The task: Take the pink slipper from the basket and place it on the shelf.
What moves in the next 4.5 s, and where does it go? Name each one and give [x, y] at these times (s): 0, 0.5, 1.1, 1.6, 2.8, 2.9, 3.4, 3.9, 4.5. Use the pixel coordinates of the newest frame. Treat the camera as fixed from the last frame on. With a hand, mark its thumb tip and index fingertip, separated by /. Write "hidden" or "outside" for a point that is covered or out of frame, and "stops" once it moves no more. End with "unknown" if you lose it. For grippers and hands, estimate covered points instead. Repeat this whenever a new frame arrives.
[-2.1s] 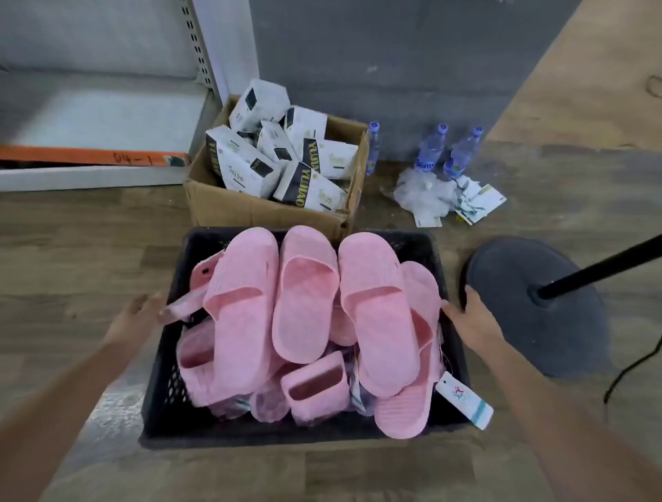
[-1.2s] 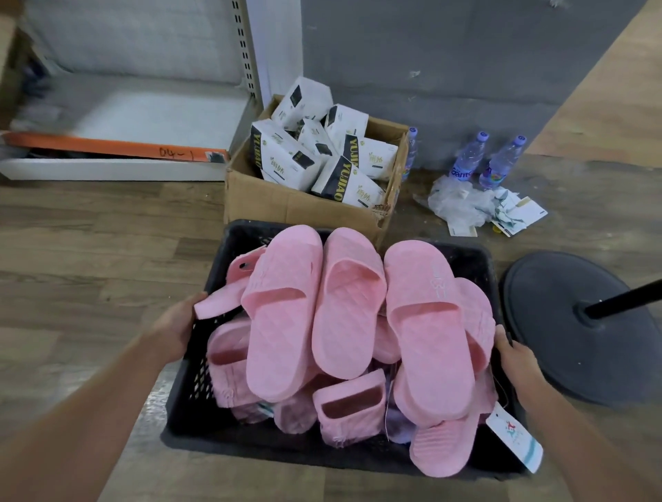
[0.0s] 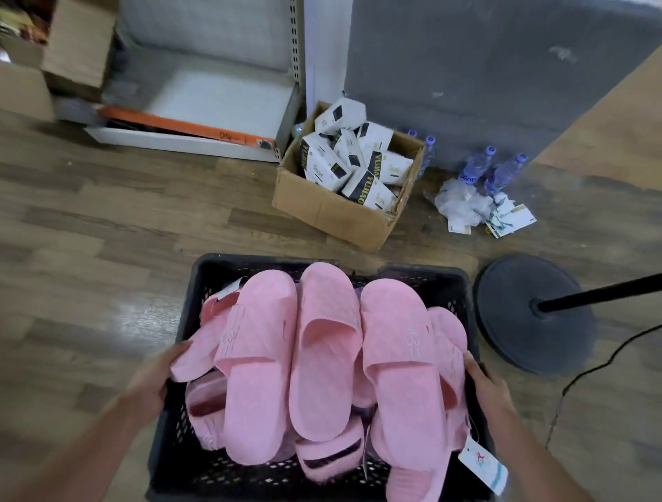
black plastic basket: [323, 381] [210, 439] outside outside hidden hidden hidden hidden hidden
left hand: [190, 343]/[201, 350] outside outside unknown
right hand: [463, 351]/[458, 365] [405, 302]/[406, 318] outside/[77, 308] outside unknown

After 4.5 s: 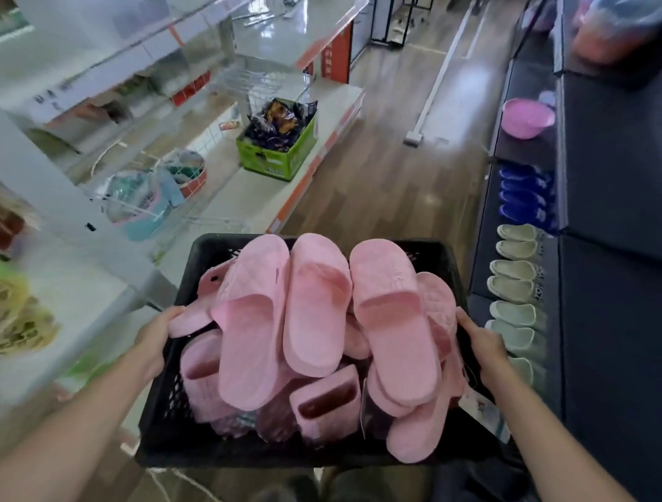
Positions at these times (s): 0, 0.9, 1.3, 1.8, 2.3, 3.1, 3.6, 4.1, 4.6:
black plastic basket: [321, 350] [351, 168] [376, 132] [384, 102] [391, 103] [384, 137] [381, 132] [384, 127] [385, 127]
left hand: [188, 307]/[192, 314] [279, 114]/[281, 116] [315, 78]/[317, 81] [339, 57]/[339, 65] [353, 63]/[353, 71] [355, 102]/[355, 107] [354, 99]/[355, 99] [357, 94]/[358, 97] [371, 76]/[371, 78]
right hand: [450, 304]/[456, 335] [439, 128]/[440, 152] [459, 92]/[459, 115] [454, 63]/[450, 75] [452, 75]/[447, 79] [433, 120]/[429, 127] [428, 118]/[424, 122] [427, 113]/[434, 117] [414, 87]/[418, 90]

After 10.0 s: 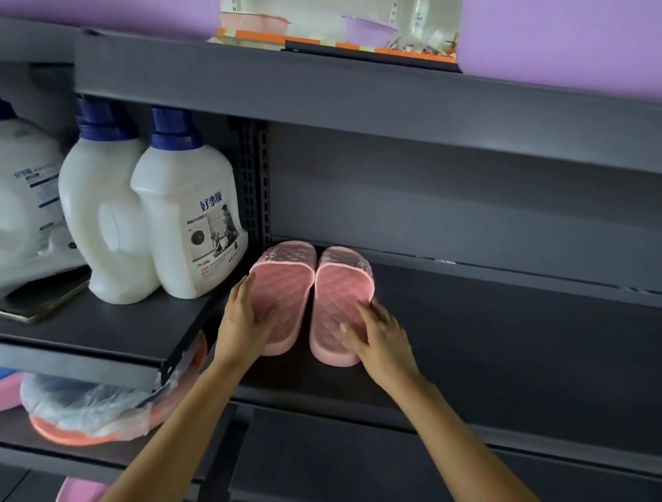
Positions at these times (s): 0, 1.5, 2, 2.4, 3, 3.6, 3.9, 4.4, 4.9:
pink quilted slipper: [341, 304] [332, 286] stops
right hand: [345, 321]/[358, 295] outside unknown

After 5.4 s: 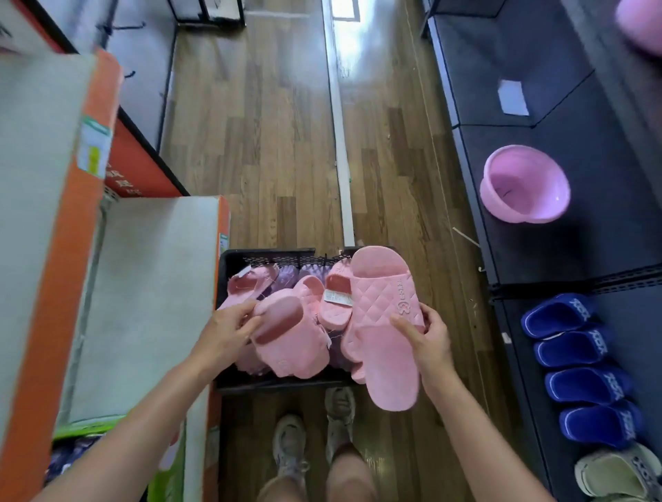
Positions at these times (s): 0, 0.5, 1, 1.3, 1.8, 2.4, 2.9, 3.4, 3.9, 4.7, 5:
pink quilted slipper: [387, 326] [429, 267] hidden hidden hidden hidden hidden hidden hidden hidden hidden
pink quilted slipper: [290, 333] [232, 289] hidden hidden hidden hidden hidden outside outside hidden hidden
left hand: [263, 316]/[260, 327] [132, 171]/[125, 230] unknown
right hand: [389, 310]/[410, 298] [444, 259]/[487, 211] unknown

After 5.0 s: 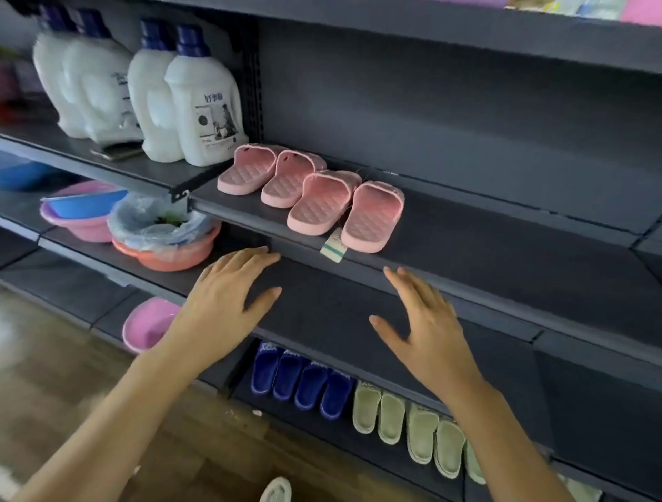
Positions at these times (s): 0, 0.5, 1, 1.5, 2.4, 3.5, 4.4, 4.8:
left hand: [279, 288]/[276, 259] [35, 497]/[12, 429] outside outside outside outside outside outside
right hand: [372, 313]/[385, 268] [170, 462]/[185, 368] outside outside outside outside outside outside

